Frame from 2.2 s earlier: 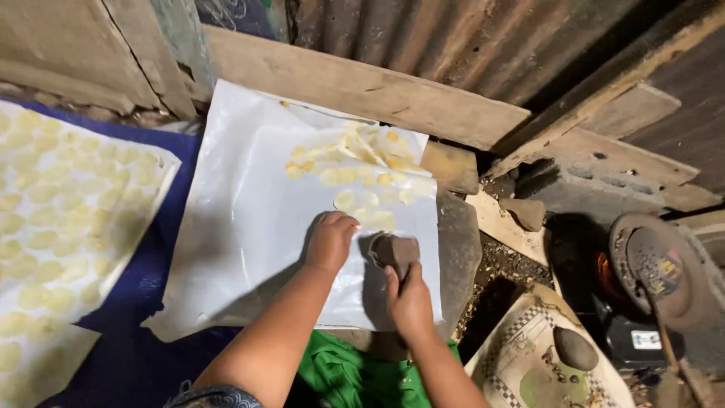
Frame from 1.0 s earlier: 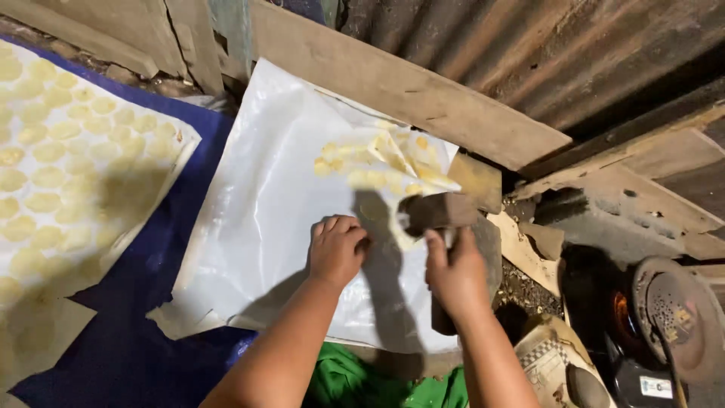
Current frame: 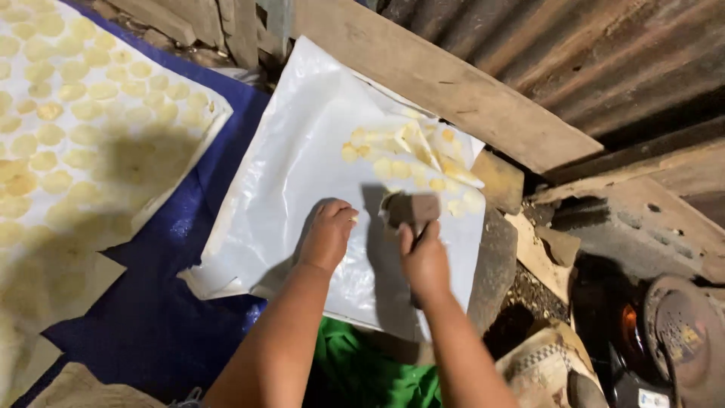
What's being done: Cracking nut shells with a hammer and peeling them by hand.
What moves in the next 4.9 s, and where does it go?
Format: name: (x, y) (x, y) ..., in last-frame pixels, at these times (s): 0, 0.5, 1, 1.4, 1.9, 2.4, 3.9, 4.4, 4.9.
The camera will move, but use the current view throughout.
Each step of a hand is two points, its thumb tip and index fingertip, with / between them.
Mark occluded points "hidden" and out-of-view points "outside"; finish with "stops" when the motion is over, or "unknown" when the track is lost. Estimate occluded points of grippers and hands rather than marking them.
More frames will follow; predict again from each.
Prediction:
short-handled metal hammer: (415, 218) (431, 199) (405, 203) (466, 188) (390, 207) (398, 224) (384, 180) (381, 193) (441, 263)
left hand: (354, 230)/(355, 220) (361, 216)/(362, 211) (346, 225)/(348, 219) (374, 220)/(377, 191) (344, 249)/(340, 228) (345, 224)/(348, 221) (333, 205)/(337, 185) (331, 210)/(338, 187) (325, 192)/(325, 169)
right hand: (405, 229)/(426, 231) (416, 214)/(426, 205) (395, 215)/(412, 217) (433, 207)/(445, 211) (383, 217)/(402, 217) (390, 232)/(402, 238) (370, 195)/(391, 194) (376, 205)/(395, 208) (446, 275)/(468, 277)

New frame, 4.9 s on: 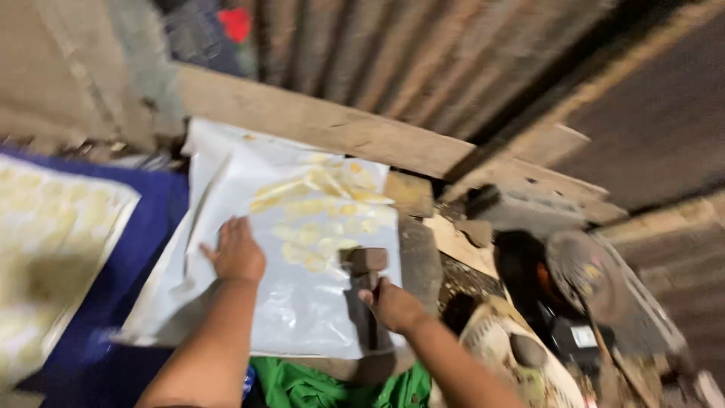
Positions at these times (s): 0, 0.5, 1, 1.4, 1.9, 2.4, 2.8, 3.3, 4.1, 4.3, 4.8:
perforated metal skimmer: (585, 289) (585, 289) (659, 294) (580, 293) (643, 293) (625, 284) (613, 291) (599, 291) (590, 295) stops
left hand: (247, 239)/(241, 217) (333, 258)/(331, 227) outside (463, 385)/(464, 374) (449, 385)/(449, 368) (452, 393)/(450, 371) (456, 393)/(451, 369) (459, 395)/(455, 368) (444, 390)/(449, 372) (446, 388)/(451, 373) (420, 372)/(420, 357)
right hand: (371, 281)/(392, 276) (616, 326)/(623, 334) (649, 353)/(660, 337) (605, 339)/(599, 334) (656, 357)/(663, 340) (634, 350)/(639, 339) (629, 362)/(633, 343) (623, 343)/(623, 338) (570, 359)/(562, 372) (569, 359)/(560, 370) (563, 360)/(560, 380)

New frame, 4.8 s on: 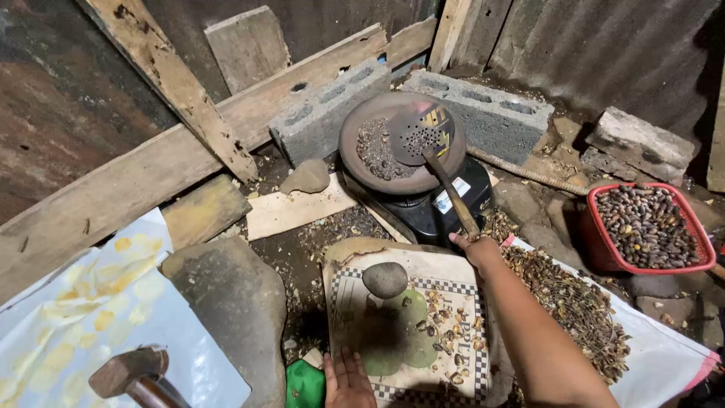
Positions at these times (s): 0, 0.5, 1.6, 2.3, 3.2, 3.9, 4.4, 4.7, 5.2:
perforated metal skimmer: (428, 152) (428, 152) (428, 152) (428, 152) (414, 169) (433, 140) (417, 156) (429, 154) (413, 158)
left hand: (329, 374)/(327, 355) (349, 381)/(343, 357) (368, 403)/(353, 354) (362, 374)/(354, 347) (360, 355)/(355, 345) (359, 365)/(351, 346) (357, 368)/(349, 345) (357, 372)/(348, 346) (358, 379)/(350, 351)
right hand: (449, 238)/(465, 254) (425, 242)/(454, 249) (420, 304)/(421, 302) (530, 194)/(544, 200) (455, 203)/(454, 199) (473, 209)/(478, 185) (453, 200)/(463, 196) (471, 205)/(474, 204) (470, 205)/(473, 203)

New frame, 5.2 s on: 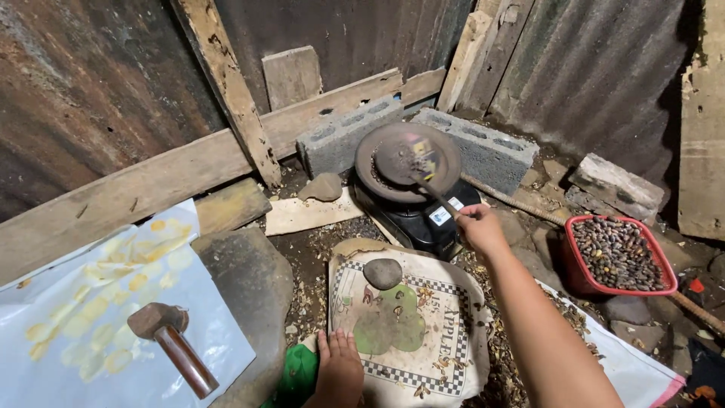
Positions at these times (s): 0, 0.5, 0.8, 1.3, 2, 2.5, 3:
perforated metal skimmer: (417, 175) (426, 178) (425, 183) (429, 186) (415, 246) (416, 165) (413, 175)
left hand: (352, 358)/(347, 334) (368, 369)/(350, 327) (369, 309)/(367, 290) (390, 318)/(386, 298) (400, 319)/(356, 272) (391, 316)/(385, 292) (390, 318)/(381, 297)
right hand: (460, 215)/(463, 214) (467, 220)/(469, 223) (477, 229)/(481, 228) (483, 232)/(486, 228) (512, 289)/(514, 279) (460, 211)/(468, 205) (390, 279)/(382, 257)

